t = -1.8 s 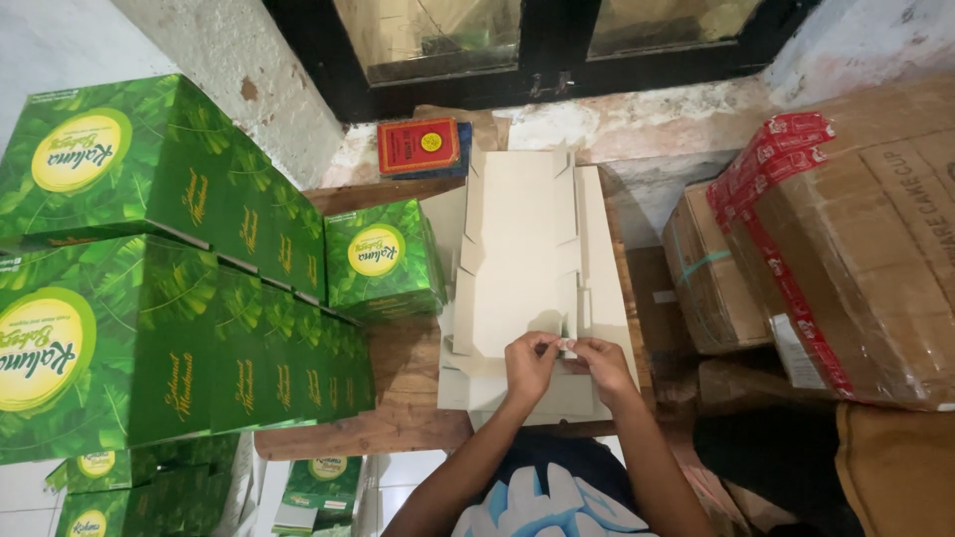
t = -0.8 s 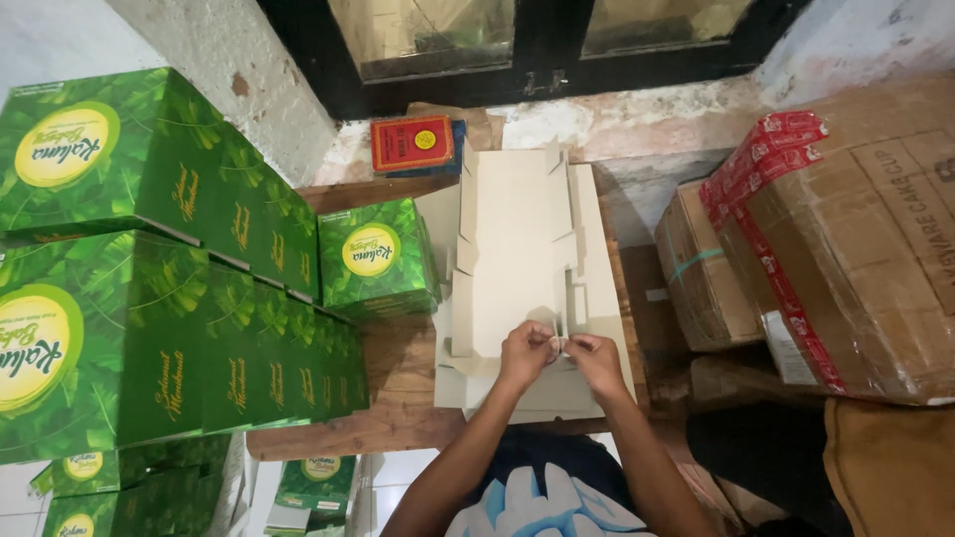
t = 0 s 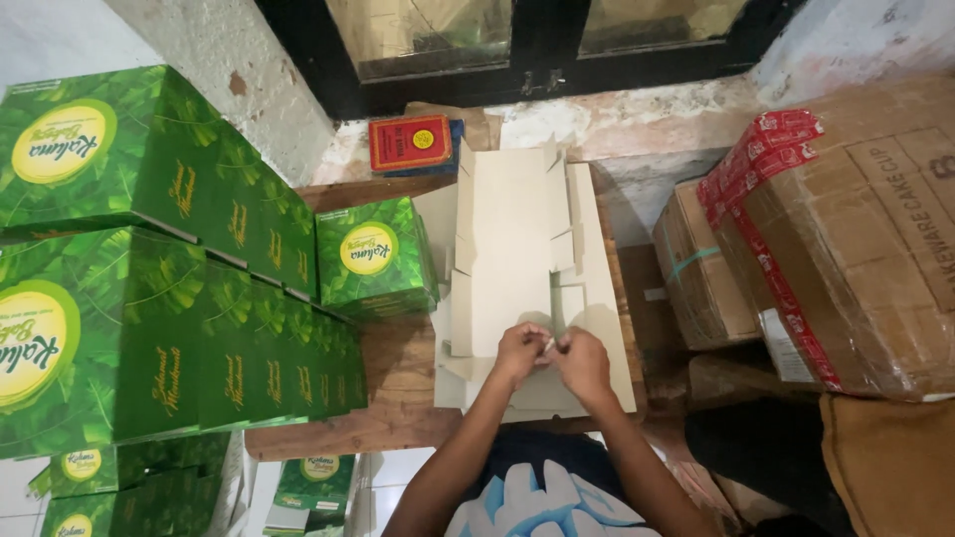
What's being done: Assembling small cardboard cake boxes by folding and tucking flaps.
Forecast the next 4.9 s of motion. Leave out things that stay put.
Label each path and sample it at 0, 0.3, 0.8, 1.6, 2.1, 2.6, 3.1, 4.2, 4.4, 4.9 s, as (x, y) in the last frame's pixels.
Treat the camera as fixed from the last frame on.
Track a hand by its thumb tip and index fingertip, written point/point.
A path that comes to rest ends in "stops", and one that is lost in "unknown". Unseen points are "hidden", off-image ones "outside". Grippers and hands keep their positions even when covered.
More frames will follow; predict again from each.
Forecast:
green and white cardboard cake box blank: (509, 265) (515, 266) (513, 267) (517, 272) (521, 272) (522, 273) (526, 270) stops
left hand: (546, 341)/(547, 336) (542, 335)/(539, 334) (463, 337)/(452, 335) (451, 343)/(445, 346) (472, 355)/(466, 349) (472, 354)/(471, 356) (484, 357)/(481, 360) (491, 351)/(488, 353) (497, 351)/(495, 358) (501, 351)/(493, 356)
right hand: (551, 347)/(561, 350) (552, 345)/(564, 345) (479, 386)/(481, 356) (477, 368)/(488, 376) (492, 356)/(497, 351) (497, 353)/(502, 349) (500, 355)/(504, 352) (495, 360)/(498, 355) (498, 353)/(502, 348) (496, 356)/(502, 345)

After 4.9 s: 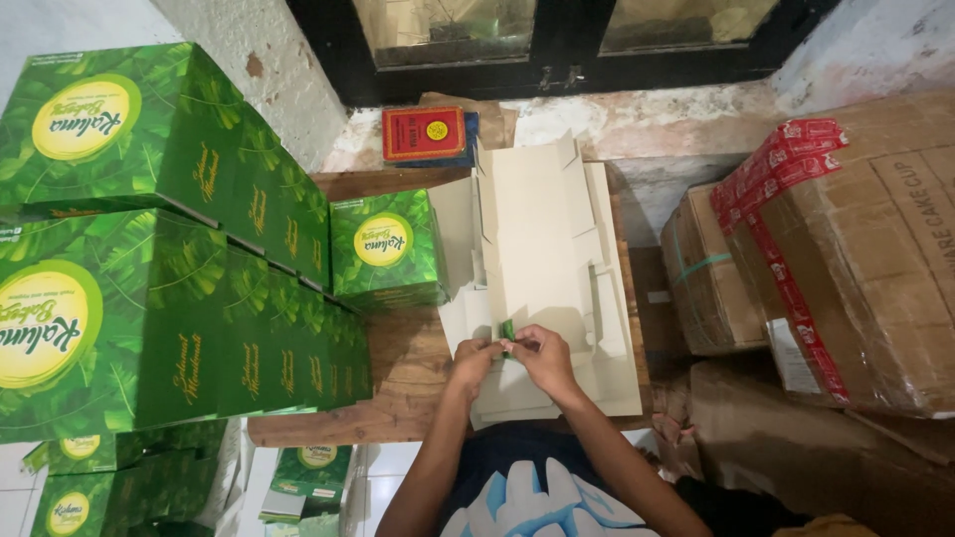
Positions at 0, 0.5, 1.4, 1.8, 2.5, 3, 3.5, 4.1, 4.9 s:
green and white cardboard cake box blank: (542, 263) (541, 261) (543, 260) (544, 260) (540, 259) (540, 259) (541, 260) (540, 286) (539, 282)
left hand: (508, 344)/(499, 349) (505, 339)/(500, 344) (503, 341)/(500, 342) (507, 343)/(501, 343) (513, 348)/(503, 343) (508, 345)/(502, 344) (502, 345)/(504, 345) (487, 316)/(476, 308) (484, 311)/(489, 298)
right hand: (504, 349)/(511, 338) (509, 346)/(511, 335) (508, 346)/(514, 333) (514, 345)/(517, 333) (520, 341)/(515, 335) (512, 341)/(507, 337) (507, 338)/(504, 332) (503, 394)/(506, 387) (500, 297)/(502, 293)

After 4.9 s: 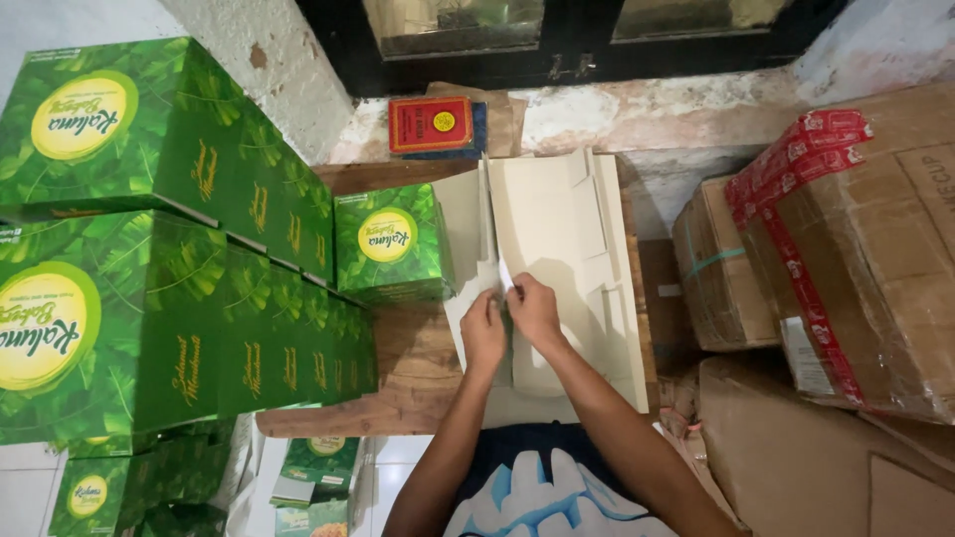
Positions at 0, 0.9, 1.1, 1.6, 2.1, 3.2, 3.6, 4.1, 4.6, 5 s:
green and white cardboard cake box blank: (551, 277) (570, 261) (580, 273) (580, 273) (577, 274) (573, 278) (576, 285) (569, 278) (551, 286) (567, 305)
left hand: (493, 306)/(499, 292) (527, 264)/(527, 261) (530, 271)/(534, 264) (531, 276)/(535, 271) (528, 281)/(529, 277) (529, 286)/(532, 280) (546, 295)/(540, 274) (541, 300)/(521, 271) (496, 292)/(481, 275) (520, 312)/(505, 282)
right hand: (511, 292)/(512, 288) (547, 273)/(547, 274) (556, 267)/(558, 269) (556, 274)/(564, 276) (550, 280)/(555, 276) (550, 280)/(553, 279) (560, 278)/(560, 279) (555, 278)/(538, 273) (504, 309)/(499, 299) (558, 260)/(550, 249)

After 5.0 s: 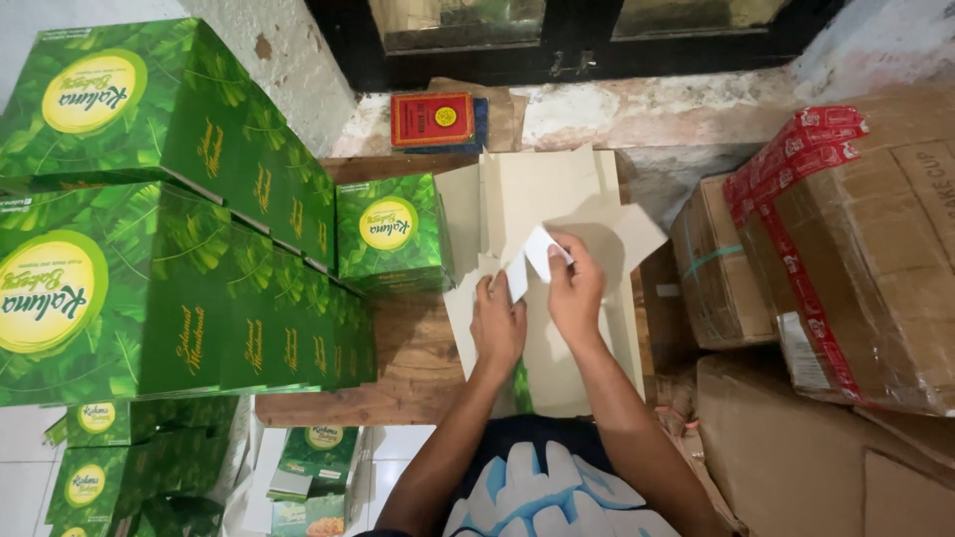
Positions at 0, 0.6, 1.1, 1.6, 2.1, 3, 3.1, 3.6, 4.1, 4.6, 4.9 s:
left hand: (517, 303)/(503, 274) (515, 289)/(513, 282) (525, 286)/(522, 281) (535, 284)/(532, 281) (533, 284)/(530, 281) (534, 290)/(530, 278) (532, 291)/(529, 283) (549, 304)/(544, 285) (536, 288)/(537, 284) (534, 294)/(534, 294) (533, 293)/(529, 297)
right hand: (554, 250)/(547, 238) (539, 281)/(545, 273) (538, 291)/(544, 291) (546, 288)/(550, 287) (543, 288)/(548, 285) (542, 288)/(549, 288) (541, 287)/(548, 287) (547, 289)/(549, 288) (537, 290)/(542, 278) (540, 292)/(534, 288) (536, 292)/(532, 286)

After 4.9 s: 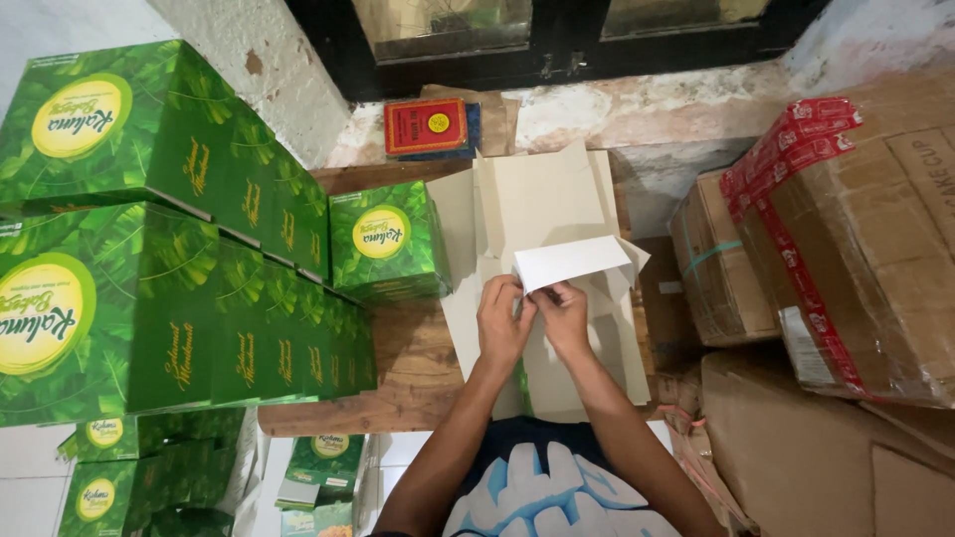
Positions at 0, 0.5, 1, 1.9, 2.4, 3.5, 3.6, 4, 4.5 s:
green and white cardboard cake box blank: (566, 309) (551, 315) stops
left hand: (528, 297)/(524, 300) (500, 278)/(496, 284) (490, 270)/(482, 265) (566, 291)/(567, 293) (564, 289)/(560, 289) stops
right hand: (531, 295)/(528, 289) (543, 304)/(536, 296) (607, 295)/(620, 279) (599, 282)/(600, 274) (572, 275)/(577, 271) (569, 280)/(575, 280) (567, 282)/(574, 282) (575, 279)/(580, 275) (570, 281)/(572, 277)

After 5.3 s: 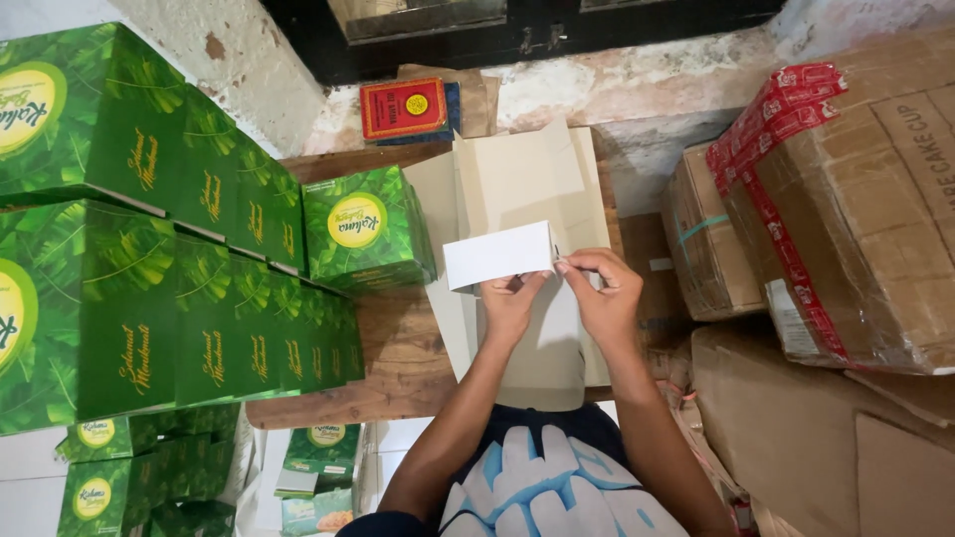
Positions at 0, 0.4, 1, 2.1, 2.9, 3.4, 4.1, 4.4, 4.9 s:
green and white cardboard cake box blank: (522, 300) (519, 296) (519, 303) (528, 294) (524, 293) (524, 287) (523, 279) (517, 284) (512, 291)
left hand: (545, 277)/(535, 256) (536, 274)/(527, 256) (544, 280)/(530, 267) (545, 287)/(540, 276) (549, 290)/(545, 269) (564, 294)/(552, 272) (555, 285)/(553, 297) (545, 268)/(548, 286) (527, 252)/(532, 258)
right hand: (555, 266)/(564, 264) (549, 279)/(544, 259) (556, 275)/(558, 275) (569, 285)/(574, 258) (562, 270)/(564, 269) (573, 258)/(571, 262) (575, 240)/(578, 246) (571, 253)/(570, 242) (561, 261)/(554, 256)

